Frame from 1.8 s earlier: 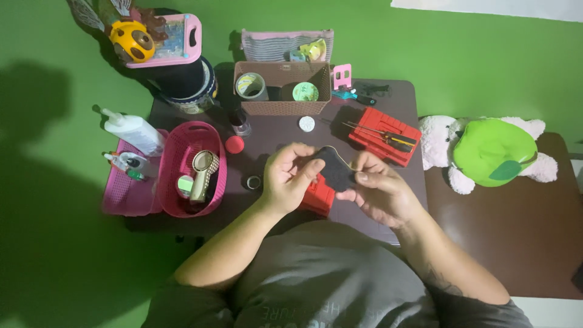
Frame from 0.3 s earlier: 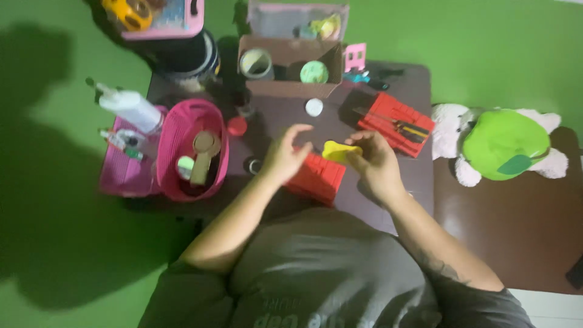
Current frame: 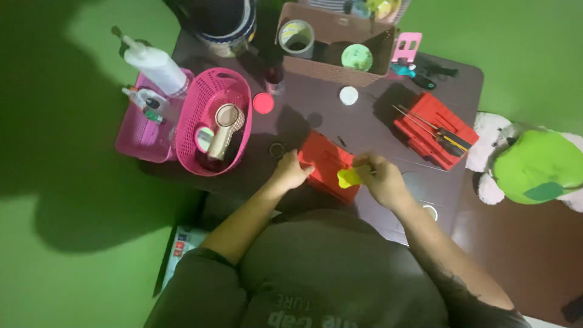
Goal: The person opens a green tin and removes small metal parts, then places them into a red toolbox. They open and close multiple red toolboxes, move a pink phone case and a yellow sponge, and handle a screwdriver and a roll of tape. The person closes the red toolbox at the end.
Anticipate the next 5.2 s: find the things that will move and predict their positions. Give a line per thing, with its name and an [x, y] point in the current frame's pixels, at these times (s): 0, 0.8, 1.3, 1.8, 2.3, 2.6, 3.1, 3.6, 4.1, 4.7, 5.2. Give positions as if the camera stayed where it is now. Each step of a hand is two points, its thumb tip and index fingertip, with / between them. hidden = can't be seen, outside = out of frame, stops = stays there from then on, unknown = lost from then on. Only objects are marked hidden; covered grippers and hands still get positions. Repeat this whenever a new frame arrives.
red toolbox: [330, 167] [343, 162] [343, 147] [342, 152] [334, 156] [336, 152] [334, 152] [335, 152] [334, 154] [328, 163] [330, 161]
yellow and black sponge pad: [350, 177] [335, 171] [337, 175] [337, 175] [337, 175] [337, 175] [337, 175] [337, 175] [337, 175] [337, 175] [331, 183]
black tape roll: [277, 149] [277, 149] [278, 146] [294, 168] [292, 153] [320, 194] [319, 188] [323, 185] [293, 157] [289, 166] [310, 174]
left hand: [312, 167]/[297, 154] [314, 138]/[312, 123] [278, 162]/[279, 139] [288, 169]/[292, 161] [290, 163]/[288, 146] [309, 204]/[328, 196] [309, 193]/[327, 185] [312, 188]/[328, 184] [289, 154]/[286, 144] [296, 154]/[301, 149] [323, 156]/[321, 166]
right hand: [360, 168]/[354, 162] [343, 176]/[337, 167] [389, 147]/[386, 158] [375, 147]/[376, 148] [366, 155]/[367, 147] [367, 153]/[368, 146] [360, 157]/[370, 145] [367, 160]/[372, 147] [366, 159]/[373, 144] [352, 173]/[369, 157] [326, 190]/[358, 189]

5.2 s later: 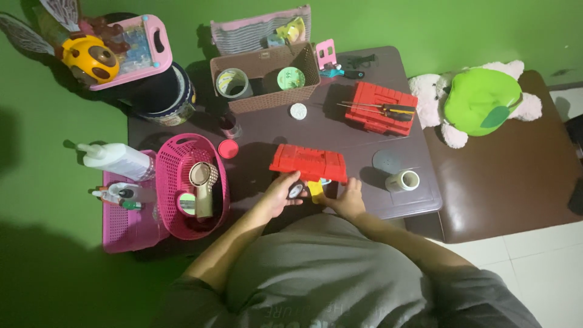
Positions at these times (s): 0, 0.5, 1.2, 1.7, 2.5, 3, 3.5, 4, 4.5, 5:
red toolbox: [308, 172] [309, 170] [306, 175] [304, 181] [316, 171] [318, 169] [321, 169] [325, 170] stops
black tape roll: [295, 190] [295, 183] [295, 197] [297, 215] hidden hidden hidden hidden hidden hidden
pair of yellow and black screwdrivers: [385, 109] [385, 109] [385, 109] [385, 109] [385, 109] [385, 109] [385, 109] [385, 109] [385, 109] [371, 117]
left hand: [299, 171]/[302, 180] [299, 163]/[299, 172] [296, 175]/[298, 188] [300, 200]/[302, 204] [300, 171]/[294, 166] [292, 183]/[287, 179] [303, 175]/[297, 179] [302, 176]/[297, 177] [365, 141]/[356, 139] [362, 127]/[358, 129]
right hand: [316, 199]/[343, 185] [311, 196]/[319, 195] [332, 191]/[341, 186] [327, 171]/[340, 167] [304, 180]/[293, 161] [300, 189]/[292, 164] [302, 194]/[299, 161] [301, 195]/[304, 158] [367, 136]/[372, 107] [368, 125]/[363, 117]

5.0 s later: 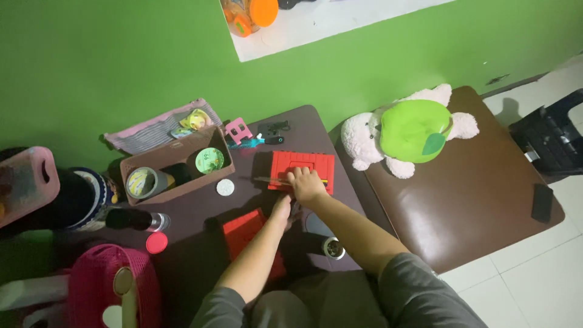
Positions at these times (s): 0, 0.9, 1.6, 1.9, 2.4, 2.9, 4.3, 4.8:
black tape roll: hidden [289, 172] [310, 168] stops
pair of yellow and black screwdrivers: [296, 181] [303, 138] [314, 136] [315, 139] [316, 145] [318, 151] [318, 143] [319, 145]
small white bottle: [333, 248] [333, 248] [333, 248] [333, 248] [319, 224] [294, 203] [289, 193] [293, 206]
left hand: [293, 190]/[294, 190] [277, 153]/[291, 159] [266, 172]/[262, 170] [330, 223]/[328, 204] [324, 239]/[325, 215] [297, 216]/[291, 194] [295, 209]/[284, 184] [247, 189]/[242, 176]
right hand: [299, 187]/[294, 179] [311, 146]/[308, 141] [308, 141]/[314, 143] [310, 147]/[315, 141] [311, 151]/[316, 148] [310, 157]/[315, 152] [313, 148]/[313, 143] [313, 153]/[317, 146]

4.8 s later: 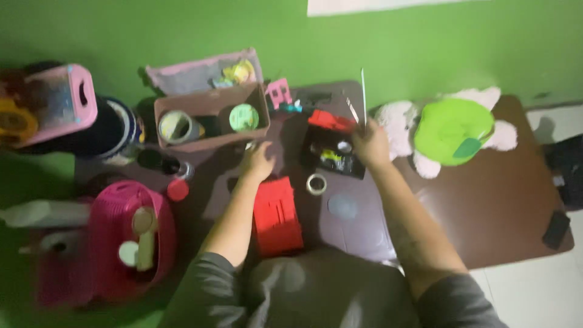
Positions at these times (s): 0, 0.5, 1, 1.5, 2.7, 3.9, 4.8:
pair of yellow and black screwdrivers: [363, 126] [362, 124] [351, 128] [366, 110] [348, 197] [356, 203] [346, 172]
small white bottle: [316, 184] [316, 184] [316, 184] [315, 180] [348, 174] [328, 182] [328, 146]
white bottle cap: [251, 148] [276, 146] hidden hidden hidden hidden hidden
left hand: [274, 156]/[271, 142] [285, 157]/[276, 136] [315, 188]/[316, 184] [311, 195]/[309, 184] [362, 172]/[360, 142] [319, 175]/[314, 162] [335, 153]/[316, 127]
right hand: [352, 133]/[358, 127] [349, 129]/[354, 126] [345, 132]/[350, 132] [356, 113]/[358, 112] [365, 162]/[337, 179] [348, 181]/[345, 184] [329, 167]/[338, 163]

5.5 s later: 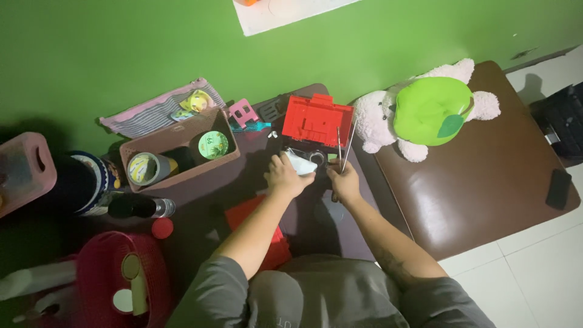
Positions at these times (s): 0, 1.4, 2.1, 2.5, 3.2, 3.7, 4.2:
red toolbox: [260, 233] [260, 233] [260, 233] [260, 233] [262, 235] [263, 239] [251, 214]
red toolbox: [313, 144] [305, 162] [306, 165] [311, 191] [303, 214] [308, 220] [301, 192]
pair of yellow and black screwdrivers: [341, 172] [350, 161] [342, 183] [352, 204] [327, 210] [332, 217] [332, 196]
left hand: [314, 178]/[281, 154] [278, 170]/[266, 161] [287, 169]/[273, 166] [285, 196]/[277, 179] [264, 220]/[240, 222] [259, 230]/[242, 223] [243, 205]/[225, 195]
right hand: [327, 171]/[331, 162] [339, 147]/[341, 156] [323, 170]/[332, 171] [328, 203]/[339, 203] [302, 222]/[310, 213] [309, 221]/[312, 213] [309, 184]/[311, 194]

